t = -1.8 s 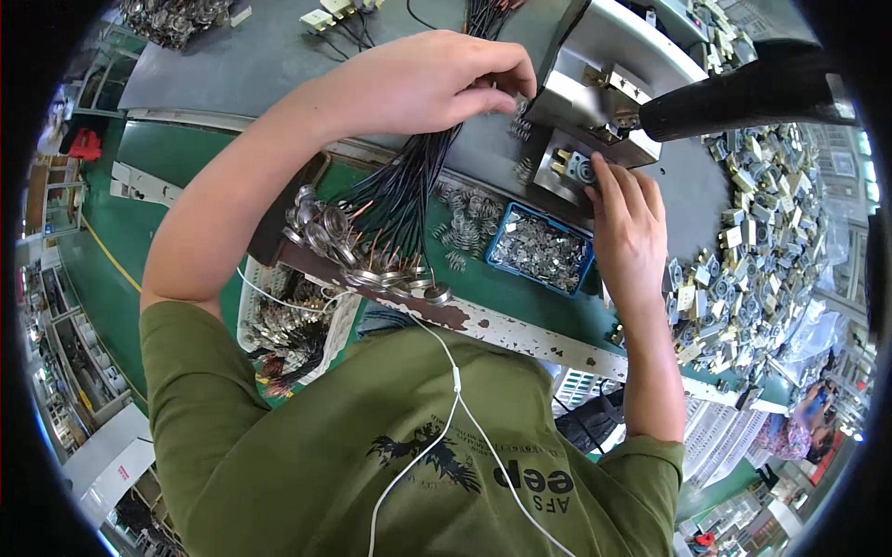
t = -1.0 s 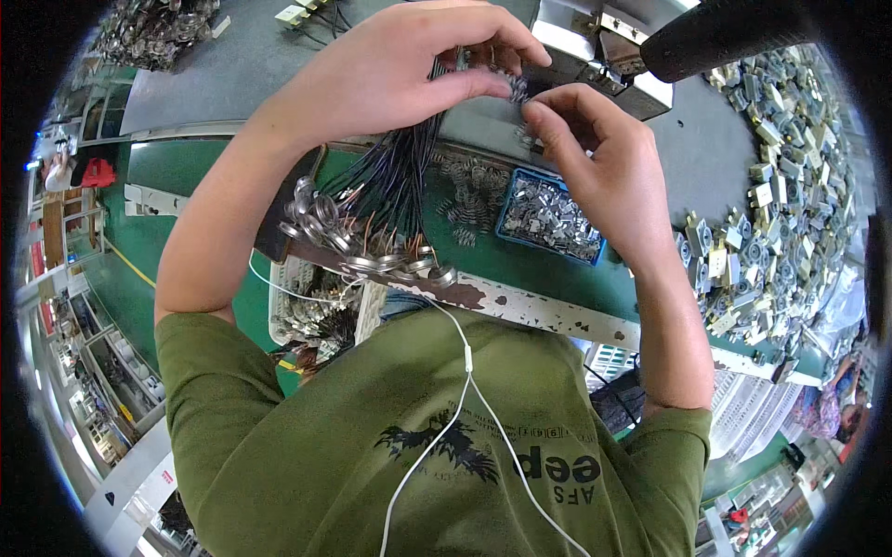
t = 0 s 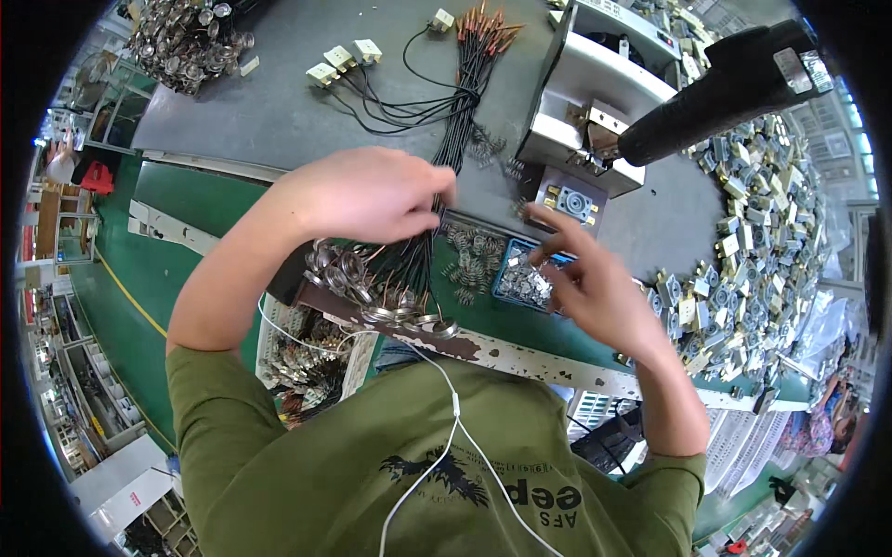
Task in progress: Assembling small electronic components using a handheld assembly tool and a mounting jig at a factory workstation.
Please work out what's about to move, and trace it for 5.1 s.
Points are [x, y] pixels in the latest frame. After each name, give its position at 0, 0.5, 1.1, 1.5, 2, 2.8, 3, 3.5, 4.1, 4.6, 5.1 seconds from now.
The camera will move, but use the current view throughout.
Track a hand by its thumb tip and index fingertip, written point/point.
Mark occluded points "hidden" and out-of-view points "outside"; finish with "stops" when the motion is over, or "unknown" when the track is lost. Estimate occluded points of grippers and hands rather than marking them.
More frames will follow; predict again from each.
black electric screwdriver: [722, 97] [722, 97] [722, 97] [722, 97] [722, 97] [722, 97] [722, 97] [722, 97] [722, 97] [741, 168] [742, 121]
round metal capsule with black lead: [549, 285] [591, 241] [574, 289] [587, 287] [616, 250] [606, 219] [583, 227] [564, 233] [572, 204] stops
left hand: [423, 220]/[428, 210] [479, 160]/[485, 147] [559, 202]/[564, 195] [566, 205]/[566, 194] [526, 219]/[547, 216] [532, 202]/[540, 201] [517, 208]/[520, 202] [539, 236]/[531, 204] [552, 216]/[569, 195] stops
right hand: [548, 277]/[533, 217] [592, 257]/[579, 225] [548, 305]/[556, 276] [578, 308]/[571, 290] [595, 260]/[596, 230] [620, 213]/[598, 200] [584, 227]/[569, 208] [570, 250]/[562, 215] [788, 140]/[802, 106] [740, 66]/[765, 53] [732, 49]/[778, 68]

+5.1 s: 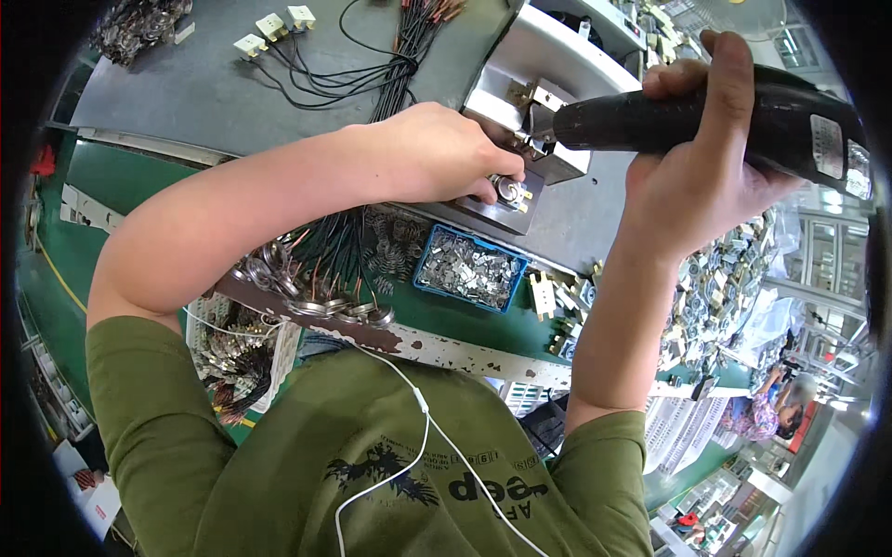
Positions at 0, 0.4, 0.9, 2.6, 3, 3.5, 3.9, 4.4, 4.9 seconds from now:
black electric screwdriver: [714, 123] [706, 111] [708, 168] [684, 204] [721, 200] [719, 144] [713, 129] [706, 83] [705, 78]
left hand: [485, 196]/[503, 178] [487, 201]/[514, 178] [488, 198]/[517, 176] [489, 218]/[508, 200] [464, 281]/[460, 276] [468, 286]/[482, 276] [462, 278]/[475, 269] [460, 243]/[476, 241] [457, 232]/[468, 232]
right hand: [723, 47]/[768, 78] [691, 32]/[764, 76] [722, 95]/[724, 87] [734, 152]/[726, 120] [807, 200]/[797, 153] [719, 72]/[772, 108] [692, 53]/[772, 103] [666, 18]/[690, 20] [657, 17]/[713, 33]

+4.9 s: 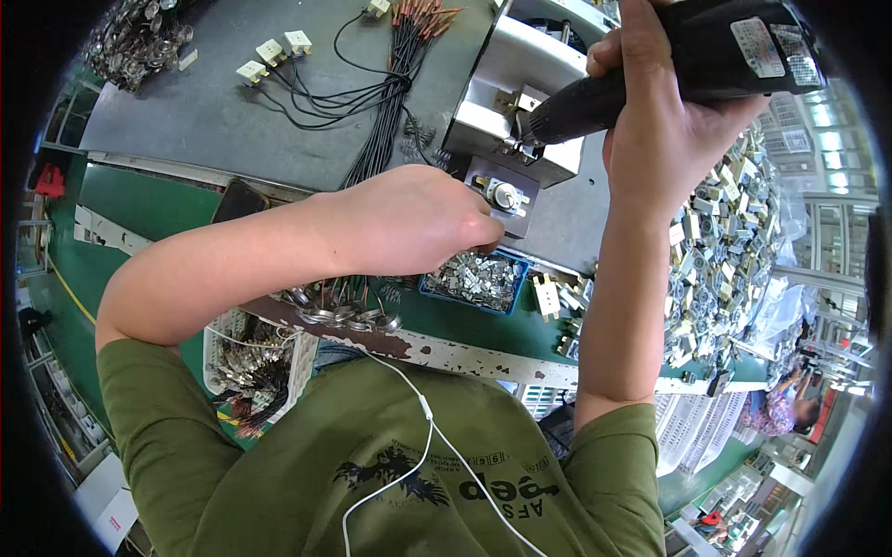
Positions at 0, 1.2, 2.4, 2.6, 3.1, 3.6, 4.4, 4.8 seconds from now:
black electric screwdriver: [676, 67] [674, 140] [597, 93] [625, 106] [630, 93] [701, 143] [684, 95] [684, 95]
grey and cream thermostat housing: [503, 196] [503, 196] [503, 196] [503, 196] [503, 196] [500, 222] [432, 72] [396, 7]
round metal capsule with black lead: [506, 195] [506, 195] [506, 195] [506, 195] [506, 195] [493, 219] hidden hidden
left hand: [457, 239]/[468, 239] [469, 202]/[471, 195] [475, 203]/[481, 177] [475, 205]/[481, 175] [480, 202]/[478, 181] [469, 225]/[492, 206] [406, 163]/[414, 149] [416, 157]/[422, 145]
right hand: [622, 13]/[680, 21] [617, 91]/[685, 81] [533, 41]/[565, 32] [527, 67]/[571, 51] [505, 86]/[543, 56] [685, 82]/[710, 75] [672, 243]/[739, 229] [678, 216]/[692, 201]

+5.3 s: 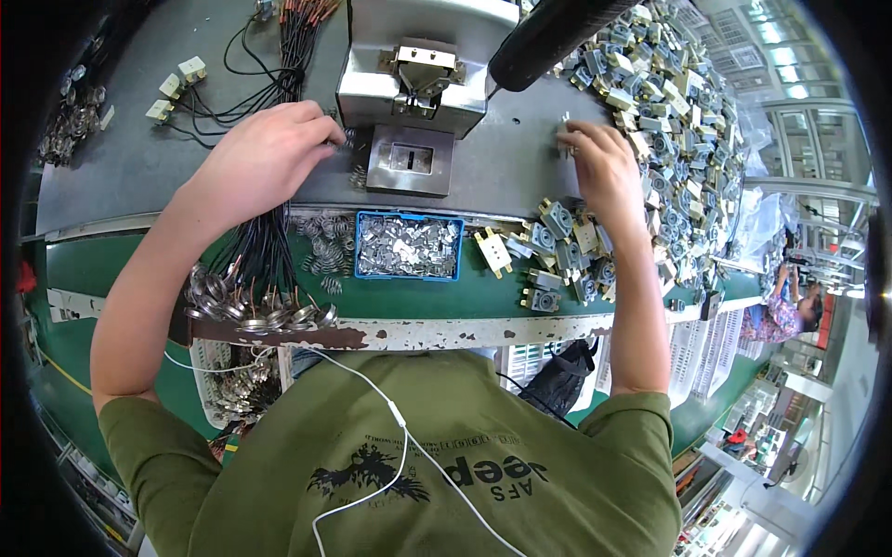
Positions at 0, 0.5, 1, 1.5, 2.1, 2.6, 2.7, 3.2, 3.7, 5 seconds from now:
grey and cream thermostat housing: [566, 138] [537, 136] [417, 152] stops
round metal capsule with black lead: hidden hidden hidden [307, 323] [307, 323] [316, 328] [314, 328] [317, 305] [336, 315] [398, 264]
small coil spring: [344, 138] [341, 146] [321, 113] [277, 148] hidden hidden hidden hidden hidden hidden
left hand: [319, 154]/[327, 139] [327, 165]/[326, 150] [315, 121]/[324, 96] [259, 156]/[272, 138] [250, 263]/[281, 232] [257, 252]/[291, 226] [258, 259]/[291, 236] [258, 269]/[292, 251] [261, 260]/[294, 241] [390, 157]/[393, 135]
right hand: [578, 157]/[563, 135] [547, 159]/[552, 128] [447, 173]/[434, 146] [386, 209]/[370, 189] [326, 242]/[330, 240] [330, 239]/[325, 232] [332, 237]/[326, 231] [338, 237]/[326, 224] [357, 218]/[345, 212] [412, 245]/[393, 230]

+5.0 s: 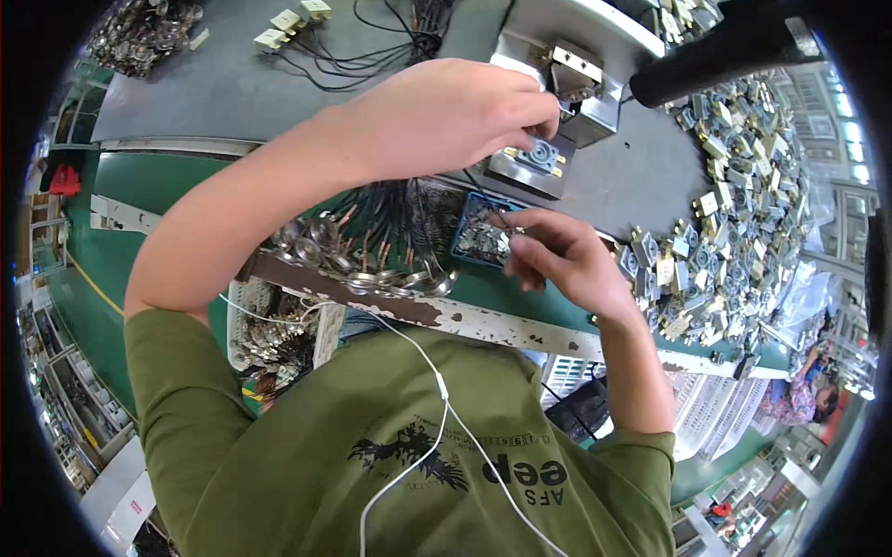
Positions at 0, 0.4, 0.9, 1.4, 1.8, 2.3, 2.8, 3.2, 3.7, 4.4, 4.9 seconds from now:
black electric screwdriver: [725, 56] [725, 56] [725, 56] [725, 56] [725, 56] [725, 56] [725, 56] [725, 56] [725, 56] [737, 99] [724, 69]
round metal capsule with black lead: [521, 251] [548, 253] [581, 241] [559, 201] [549, 187] [593, 164] [533, 189] [517, 191] [555, 148] [538, 152] [536, 154]
left hand: [519, 147]/[526, 126] [521, 150]/[529, 142] [494, 207]/[511, 185] [489, 177]/[493, 167] [479, 172]/[487, 159] [498, 178]/[510, 172] [491, 192]/[474, 167] [489, 200]/[470, 172] [519, 166]/[553, 139] [515, 162]/[515, 143] [514, 165]/[523, 142]
right hand: [515, 236]/[497, 218] [510, 244]/[499, 226] [547, 248]/[548, 191] [560, 199]/[556, 144] [569, 192]/[547, 157] [610, 178]/[587, 147] [534, 208]/[539, 162] [523, 214]/[515, 169] [639, 172]/[655, 125] unknown

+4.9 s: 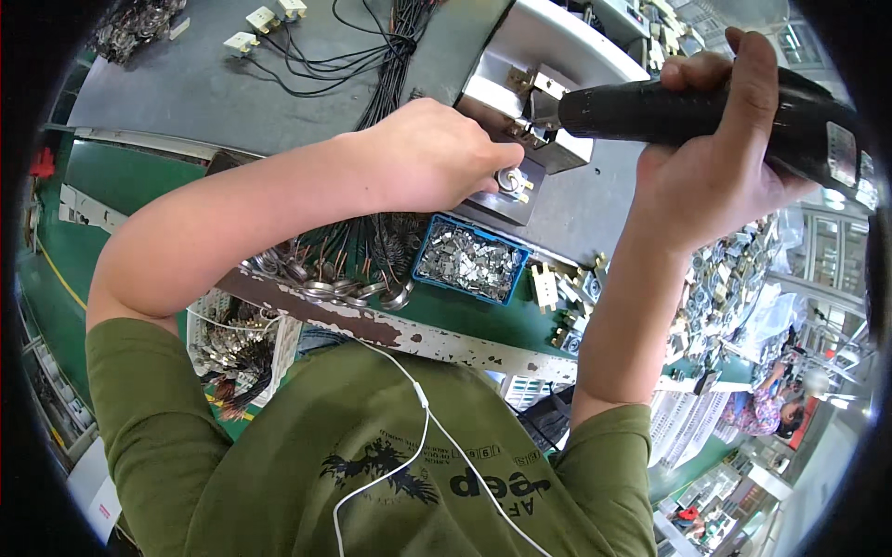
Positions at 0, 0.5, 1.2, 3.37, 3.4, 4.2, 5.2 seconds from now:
black electric screwdriver: [718, 118] [714, 89] [708, 173] [725, 143] [727, 141] [705, 94] [714, 84]
left hand: [485, 188]/[495, 164] [487, 191]/[498, 164] [488, 188]/[493, 161] [476, 277]/[493, 268] [476, 277]/[494, 268] [478, 184]/[479, 177] [467, 178]/[472, 170]
right hand: [756, 55]/[782, 75] [685, 14]/[753, 37] [736, 100]/[767, 107] [751, 77]/[793, 118] [749, 77]/[790, 116] [679, 8]/[714, 19] [688, 11]/[747, 42]

